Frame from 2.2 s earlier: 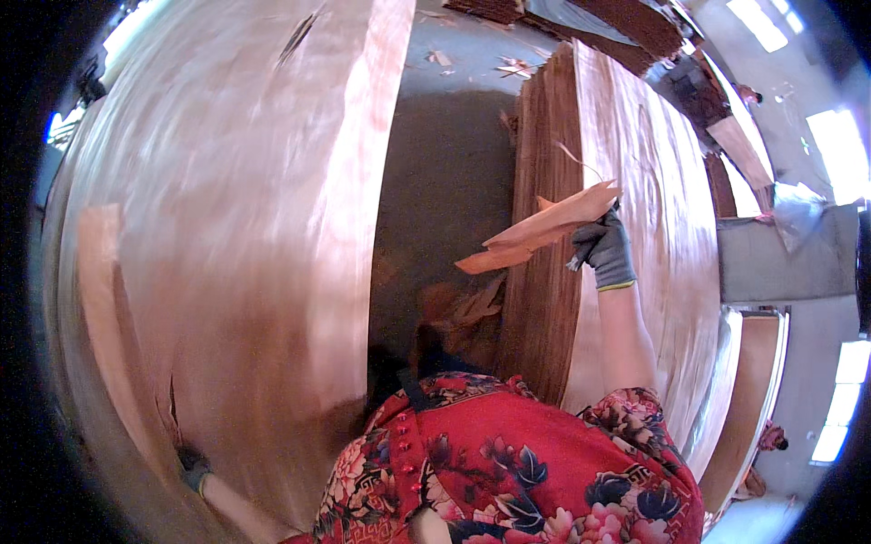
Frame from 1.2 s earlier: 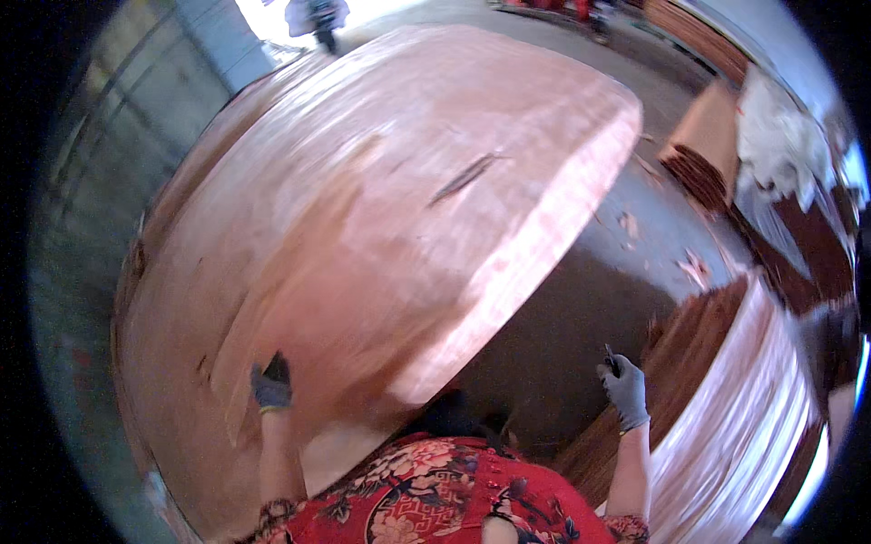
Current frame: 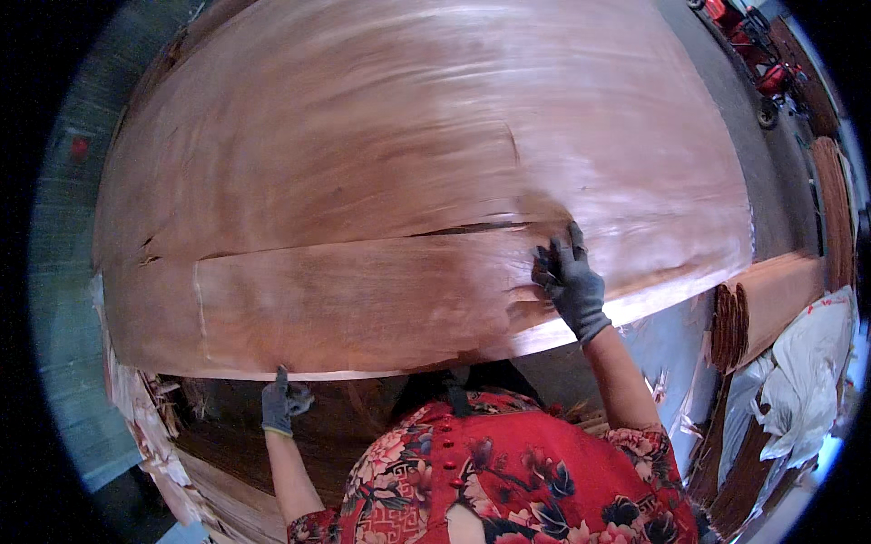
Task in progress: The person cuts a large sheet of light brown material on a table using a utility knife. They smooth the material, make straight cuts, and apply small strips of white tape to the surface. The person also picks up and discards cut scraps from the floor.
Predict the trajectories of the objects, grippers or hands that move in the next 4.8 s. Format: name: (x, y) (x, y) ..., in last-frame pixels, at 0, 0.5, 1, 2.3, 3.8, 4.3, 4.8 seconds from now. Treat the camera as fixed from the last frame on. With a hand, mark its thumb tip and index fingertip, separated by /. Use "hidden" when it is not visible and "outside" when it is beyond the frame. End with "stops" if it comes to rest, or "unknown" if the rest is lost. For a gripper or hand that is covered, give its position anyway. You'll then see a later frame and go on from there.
wide rectangular veneer strip: (367, 302) (378, 300) (395, 339) (417, 297) (417, 297) (417, 297) (382, 312)
black utility knife: (558, 256) (550, 252) hidden (443, 270) (500, 267) (619, 209) (387, 221)
left hand: (285, 367)/(296, 384) (315, 262)/(298, 223) (305, 293)/(297, 253) (355, 268)/(335, 241) (373, 277)/(308, 244) unknown
right hand: (543, 272)/(556, 235) (547, 251)/(550, 240) (592, 307)/(593, 302) (447, 267)/(436, 267) (514, 267)/(509, 263) (620, 215)/(612, 212) (401, 212)/(391, 204)

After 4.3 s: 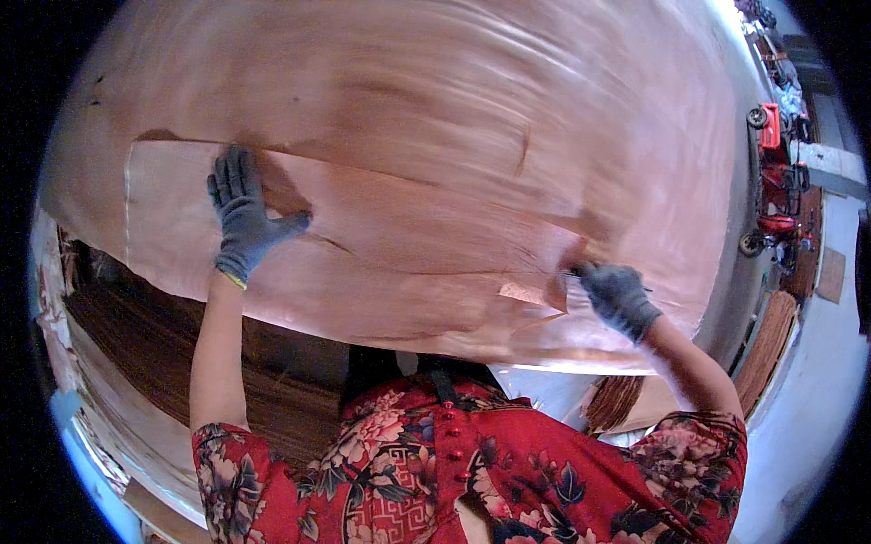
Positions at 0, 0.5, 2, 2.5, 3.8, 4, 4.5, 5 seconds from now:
wide rectangular veneer strip: (340, 248) (291, 243) (300, 248) stops
black utility knife: (588, 273) (333, 169) (479, 213) (533, 275) (500, 238) (497, 261) (550, 224) (627, 273)
thin tapered veneer offcut: hidden hidden hidden hidden (523, 215) (518, 231) (555, 240) (653, 306)
right hand: (585, 279)/(579, 271) (354, 168)/(348, 151) (492, 223)/(496, 218) (547, 290)/(547, 285) (497, 242)/(502, 224) (485, 271)/(491, 237) (543, 230)/(554, 218) (609, 277)/(626, 263)

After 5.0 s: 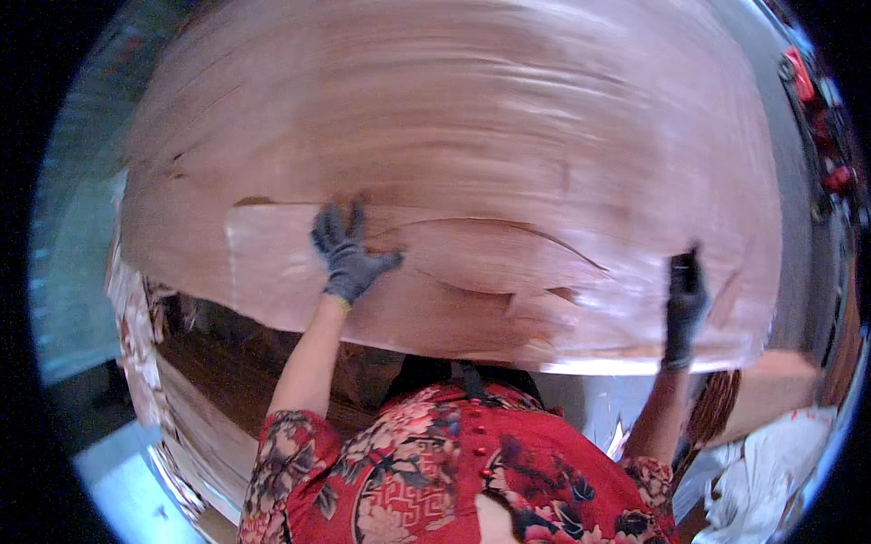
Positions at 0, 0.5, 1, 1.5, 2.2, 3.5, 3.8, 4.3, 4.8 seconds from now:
wide rectangular veneer strip: (378, 288) (378, 288) (319, 268) (194, 307) hidden hidden hidden hidden hidden
black utility knife: (687, 262) (489, 238) (487, 221) (486, 232) (631, 341) (564, 295) (564, 289) (572, 238) (573, 264)
leaf-shaped veneer patch: (487, 257) (487, 257) (487, 257) (487, 257) (507, 257) (515, 253) (521, 253) (537, 256) (537, 256)
left hand: (398, 257)/(357, 201) (297, 262)/(241, 248) (244, 263)/(223, 255) (229, 230)/(207, 211) (412, 257)/(407, 210) (522, 256)/(546, 221) (523, 255)/(546, 220) (525, 252)/(543, 218) (520, 235)/(537, 206)
right hand: (671, 269)/(685, 253) (497, 250)/(501, 244) (494, 236)/(507, 225) (481, 243)/(498, 237) (606, 335)/(619, 327) (554, 305)/(564, 309) (557, 298)/(563, 305) (558, 260)/(589, 243) (576, 377)/(601, 364)

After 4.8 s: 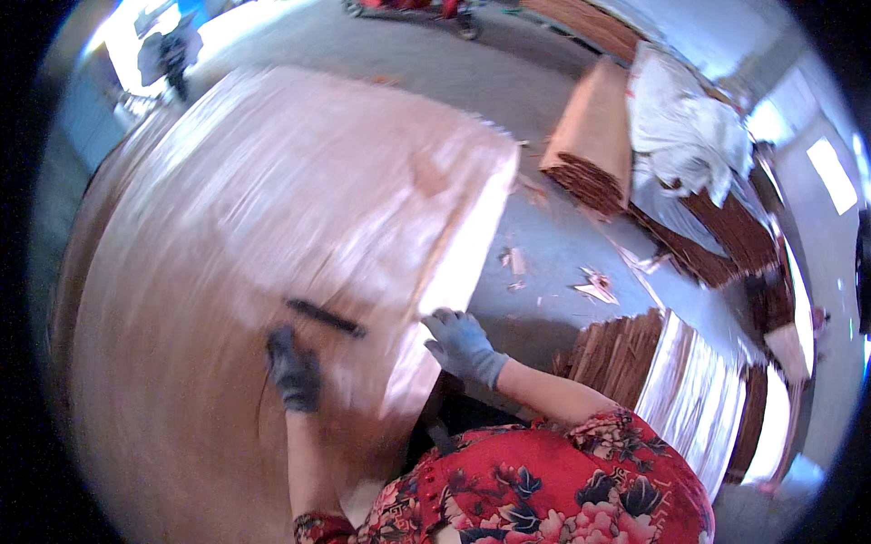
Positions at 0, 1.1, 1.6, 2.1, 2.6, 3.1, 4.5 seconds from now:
thin tapered veneer offcut: (429, 170) (429, 170) (400, 170) (400, 181) hidden hidden hidden
left hand: (308, 348)/(289, 326) (412, 185)/(375, 164) (389, 204)/(365, 175) (384, 189)/(371, 206) (573, 213)/(579, 228) (507, 154)/(505, 171) (371, 77)/(372, 81)
right hand: (433, 344)/(430, 319) (607, 235)/(604, 234) (587, 168)/(587, 170) (499, 107)/(498, 110) (391, 99)/(390, 103) (375, 112)/(374, 116) (371, 74)/(369, 79)

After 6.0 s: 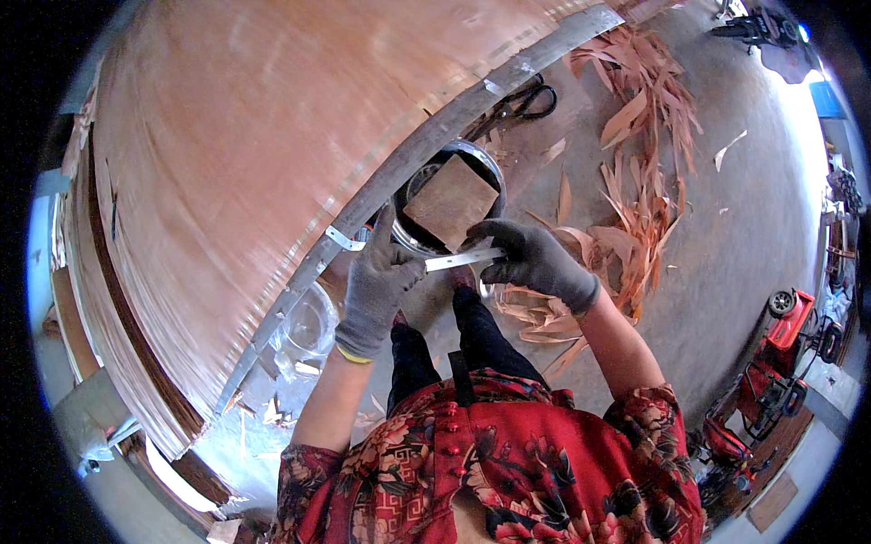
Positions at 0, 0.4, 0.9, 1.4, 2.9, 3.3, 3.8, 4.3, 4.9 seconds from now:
white tape strip: (465, 258) (460, 262) (481, 242) (514, 184) (265, 460) (222, 439) (187, 418) (145, 365) (101, 325)
left hand: (423, 264)/(396, 206) (429, 254)/(386, 203) (438, 251)/(408, 198) (439, 222)/(405, 189) (246, 461)/(219, 456) (259, 508)/(242, 510) (189, 444)/(174, 438) (147, 391)/(134, 378) (102, 325)/(91, 309)
right hand: (484, 266)/(476, 241) (490, 266)/(484, 257) (515, 237)/(513, 229) (461, 256)/(456, 216) (264, 443)/(267, 438) (218, 439)/(219, 433) (190, 397)/(195, 392) (156, 352)/(153, 338) (104, 326)/(101, 312)

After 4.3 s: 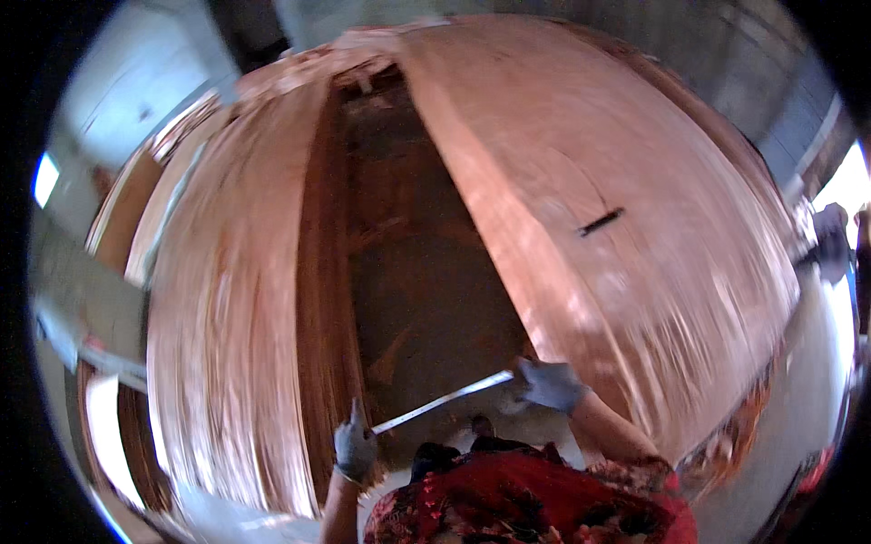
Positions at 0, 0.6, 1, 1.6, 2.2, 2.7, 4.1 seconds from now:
black utility knife: (600, 222) (600, 222) (600, 222) (600, 222) (600, 222) (616, 241) (662, 284)
white tape strip: (444, 400) (428, 283) (489, 207) (535, 176) (539, 210) (545, 242) (626, 300)
left hand: (368, 432)/(352, 398) (428, 287)/(444, 247) (489, 212)/(515, 180) (530, 179)/(563, 165) (550, 166)/(580, 151) (550, 207)/(578, 208) (554, 211)/(584, 211)
right hand: (522, 395)/(525, 376) (438, 291)/(440, 270) (497, 215)/(497, 206) (532, 174)/(527, 178) (573, 214)/(575, 216) (591, 246)/(592, 248) (625, 291)/(629, 294)

